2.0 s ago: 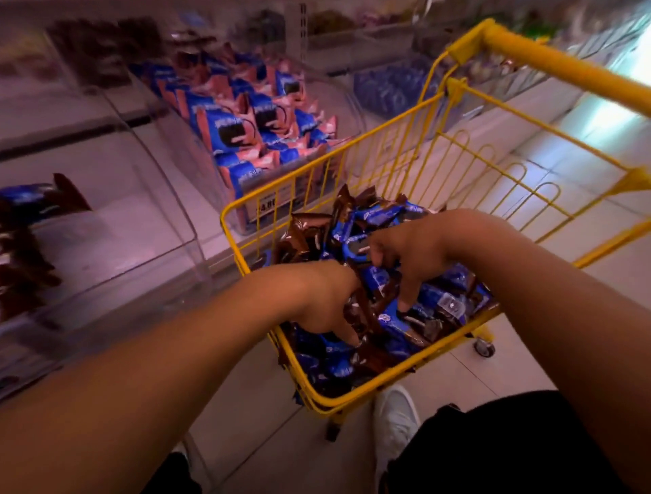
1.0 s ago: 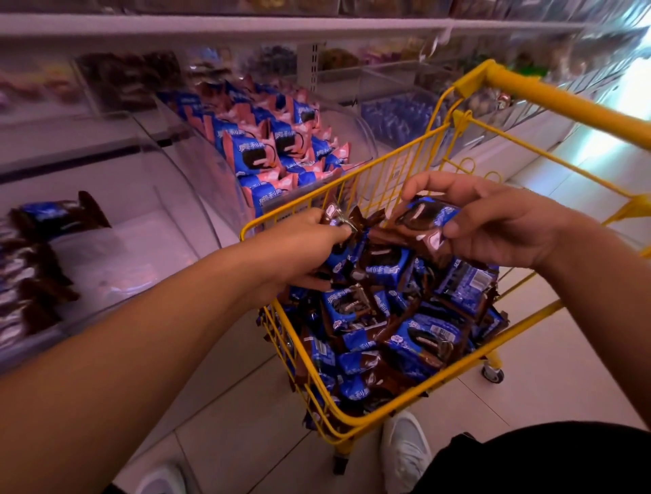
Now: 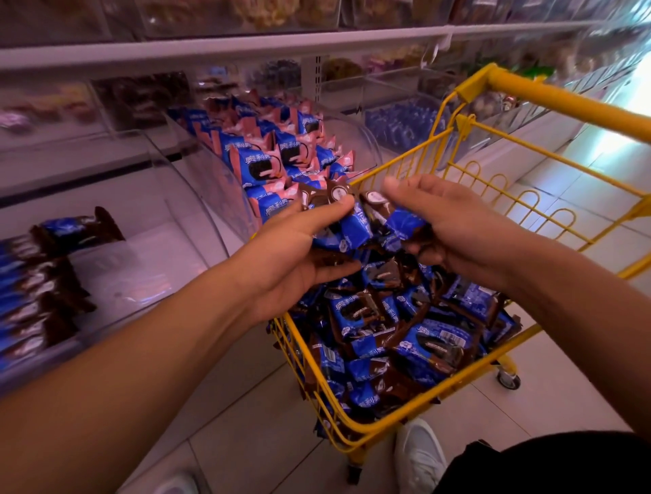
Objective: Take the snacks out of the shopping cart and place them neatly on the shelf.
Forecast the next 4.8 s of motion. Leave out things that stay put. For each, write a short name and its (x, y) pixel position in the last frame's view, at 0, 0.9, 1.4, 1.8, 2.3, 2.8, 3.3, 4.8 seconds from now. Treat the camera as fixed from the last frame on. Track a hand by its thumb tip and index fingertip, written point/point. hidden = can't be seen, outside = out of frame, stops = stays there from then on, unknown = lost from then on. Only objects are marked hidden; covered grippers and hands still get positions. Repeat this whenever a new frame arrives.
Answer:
blue and brown Oreo packets: (338, 219) (330, 210) (284, 240) (74, 204) (80, 226) (65, 235) (79, 244) (79, 244)
blue and brown Oreo packet: (395, 218) (366, 207) (322, 271) (107, 240) (105, 248) (93, 256) (96, 264) (96, 264)
left hand: (356, 204)/(356, 196) (386, 224)/(368, 195) (301, 334)/(270, 213) outside outside outside (291, 274)/(278, 264) (332, 262)/(348, 246)
right hand: (378, 185)/(390, 198) (382, 199)/(382, 202) (324, 321)/(282, 223) (89, 261)/(91, 215) (96, 265)/(88, 208) (84, 277)/(99, 234) (386, 335)/(378, 285) (386, 299)/(407, 292)

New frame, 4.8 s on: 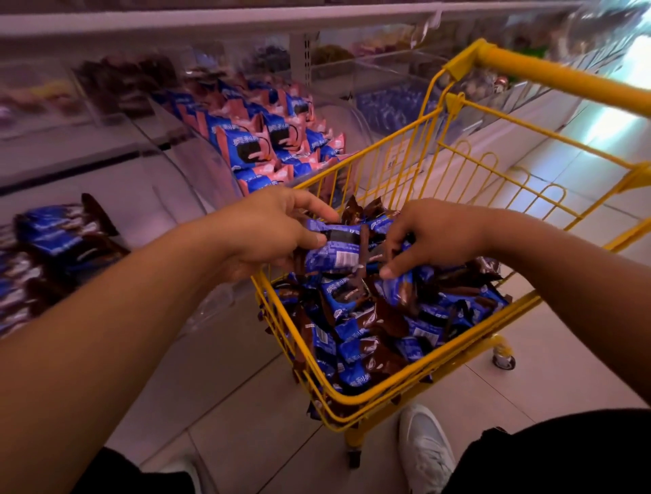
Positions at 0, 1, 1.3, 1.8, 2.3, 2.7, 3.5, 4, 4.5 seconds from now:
blue and brown Oreo packet: (334, 250) (326, 223) (303, 203) (301, 253) (299, 265) (318, 246) (318, 277) (332, 173) (166, 164)
blue and brown Oreo packet: hidden (363, 193) (342, 192) (327, 206) (329, 229) (331, 213) (336, 268) (345, 185) (182, 188)
blue and brown Oreo packet: (395, 285) (413, 228) (390, 244) (398, 183) (397, 191) (360, 185) (356, 295) (351, 214) (198, 221)
left hand: (323, 241)/(339, 224) (331, 190)/(347, 193) (342, 197)/(335, 184) (323, 206)/(342, 205) (331, 213)/(336, 212) (339, 192)/(349, 174) (368, 265)/(335, 185) (300, 147)/(355, 182) (126, 130)/(197, 168)
right hand: (379, 276)/(400, 270) (377, 212)/(371, 232) (345, 209)/(336, 234) (386, 175)/(347, 189) (390, 172)/(383, 168) (354, 160)/(353, 164) (371, 300)/(322, 239) (348, 222)/(328, 197) (143, 266)/(155, 181)

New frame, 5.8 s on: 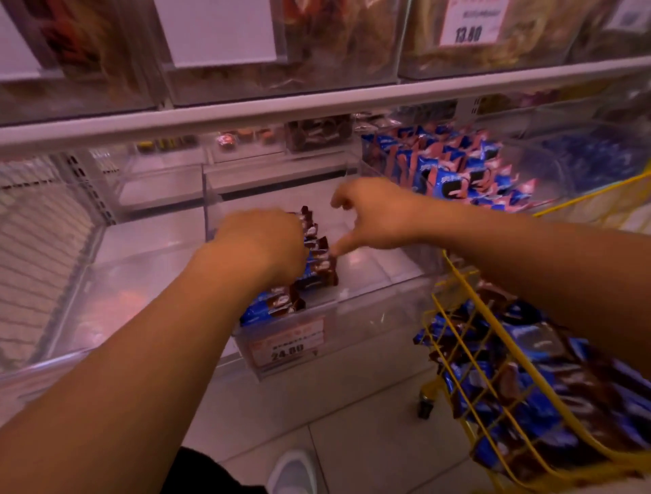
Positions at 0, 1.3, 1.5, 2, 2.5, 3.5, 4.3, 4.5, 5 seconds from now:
blue and brown Oreo packet: hidden (532, 368) (521, 324) (527, 259) (540, 261) (538, 217) (552, 216) (527, 216) (548, 224)
blue and brown Oreo packet: hidden hidden hidden hidden (604, 296) (617, 239) (574, 236) (543, 234) (554, 240)
blue and brown Oreo packet: hidden hidden hidden (521, 367) (631, 352) (617, 303) (613, 293) outside (586, 262)
left hand: (305, 250)/(285, 252) (526, 390)/(529, 354) (510, 343)/(513, 307) (534, 285)/(510, 272) (555, 235)/(576, 261) (540, 208)/(522, 195) (578, 250)/(553, 213) (553, 245)/(521, 209) (602, 285)/(560, 229)
right hand: (329, 256)/(332, 210) (585, 400)/(523, 339) (575, 391)/(536, 344) (574, 398)/(495, 345) outside/(593, 294) outside/(591, 229) (643, 283)/(629, 228) outside (602, 240)/(629, 189)

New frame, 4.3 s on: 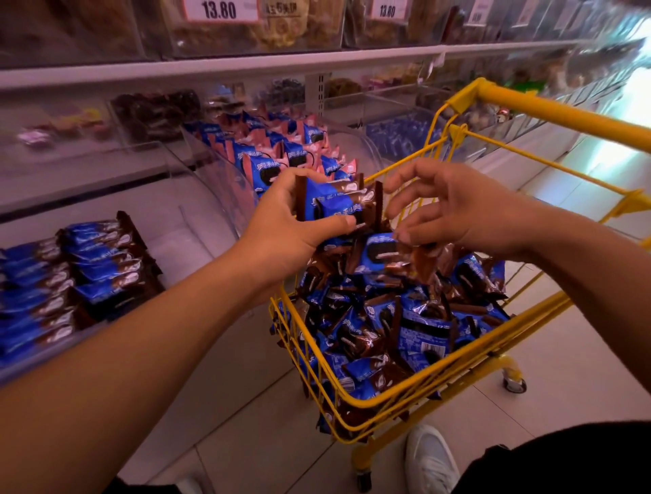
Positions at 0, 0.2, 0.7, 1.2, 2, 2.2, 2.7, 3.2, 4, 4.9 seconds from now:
blue and brown Oreo packet: (328, 194) (314, 196) (322, 201) (133, 184) (116, 283) (123, 281) hidden hidden hidden hidden
blue and brown Oreo packet: (350, 209) (332, 210) (333, 215) (147, 203) (137, 294) (139, 294) hidden hidden hidden hidden
blue and brown Oreo packet: (389, 255) (396, 244) (350, 233) (148, 235) (145, 309) (147, 311) hidden hidden hidden hidden
blue and brown Oreo packet: hidden hidden hidden hidden hidden hidden hidden hidden (329, 241) (274, 226)
blue and brown Oreo packet: hidden hidden hidden hidden hidden hidden hidden (423, 350) (410, 251) (356, 195)
blue and brown Oreo packet: hidden hidden hidden hidden hidden hidden hidden hidden (383, 239) (312, 193)
left hand: (352, 222)/(330, 190) (336, 220)/(312, 189) (360, 251)/(343, 204) (148, 243)/(147, 172) (111, 302)/(126, 280) (122, 316)/(120, 270) (238, 208)/(224, 224) (345, 341)/(340, 296) (326, 223)/(343, 226) (278, 197)/(321, 212)
right hand: (405, 242)/(391, 196) (410, 224)/(406, 176) (350, 211)/(358, 162) (164, 252)/(151, 178) (149, 323)/(104, 278) (149, 319)/(106, 254) (338, 301)/(347, 276) (443, 344)/(434, 299) (418, 267)/(389, 237) (355, 186)/(325, 189)

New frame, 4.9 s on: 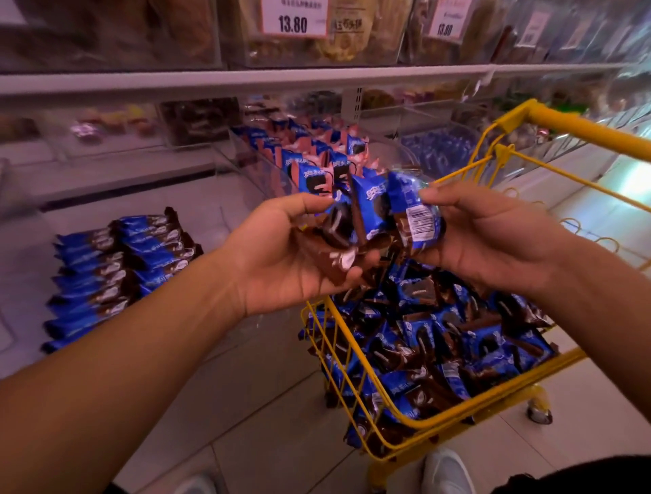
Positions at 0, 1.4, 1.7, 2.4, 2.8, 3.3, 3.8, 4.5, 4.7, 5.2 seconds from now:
blue and brown Oreo packet: (332, 236) (353, 224) (358, 220) (156, 188) (137, 224) (164, 206) (211, 213) (206, 301) (190, 312) (195, 213)
blue and brown Oreo packet: (415, 212) (410, 189) (415, 188) (265, 218) (169, 299) (163, 302) stops
blue and brown Oreo packet: (370, 206) (362, 257) (366, 253) (155, 225) (157, 236) (158, 249) hidden hidden hidden (145, 208)
left hand: (340, 208)/(379, 226) (368, 236)/(367, 205) (375, 233)/(367, 191) (186, 188)/(164, 166) (159, 230)/(143, 218) (176, 209)/(172, 193) (203, 310)/(200, 287) (183, 310)/(189, 305) (166, 319)/(171, 321) (156, 197)/(164, 194)
right hand: (419, 203)/(378, 202) (455, 146)/(413, 182) (427, 177)/(411, 190) (291, 217)/(282, 199) (201, 290)/(184, 280) (183, 221)/(184, 194) (229, 223)/(223, 196) (225, 291)/(210, 284) (211, 298)/(202, 297) (210, 199)/(211, 202)

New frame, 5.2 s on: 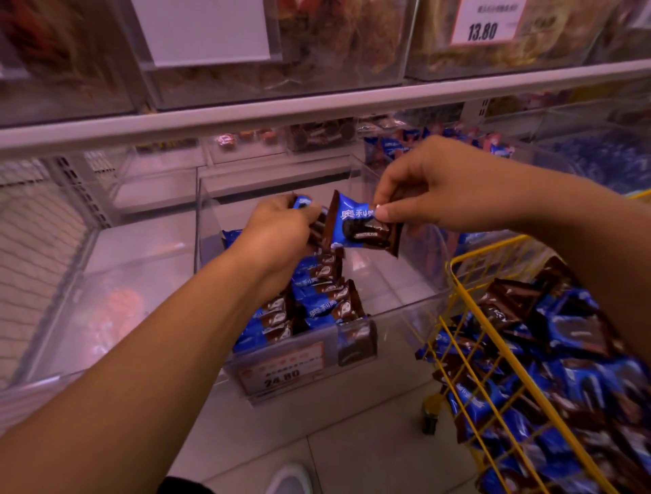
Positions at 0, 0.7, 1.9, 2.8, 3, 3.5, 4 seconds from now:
blue and brown Oreo packet: (364, 226) (385, 219) (330, 228) (351, 232) stops
blue and brown Oreo packet: (311, 216) (379, 203) (322, 219) (345, 223) stops
blue and brown Oreo packet: hidden hidden hidden hidden hidden (549, 302) (563, 289)
blue and brown Oreo packet: hidden hidden hidden hidden hidden (602, 413) (642, 326)
left hand: (318, 206)/(323, 203) (338, 170)/(335, 179) (338, 279)/(313, 246) (619, 332)/(578, 301) (495, 331)/(515, 289) (543, 302)/(536, 294) (556, 262)/(566, 264)
right hand: (376, 213)/(377, 215) (376, 242)/(364, 211) (330, 234)/(319, 209) (624, 442)/(557, 334) (612, 463)/(541, 370) (595, 383)/(621, 386) outside

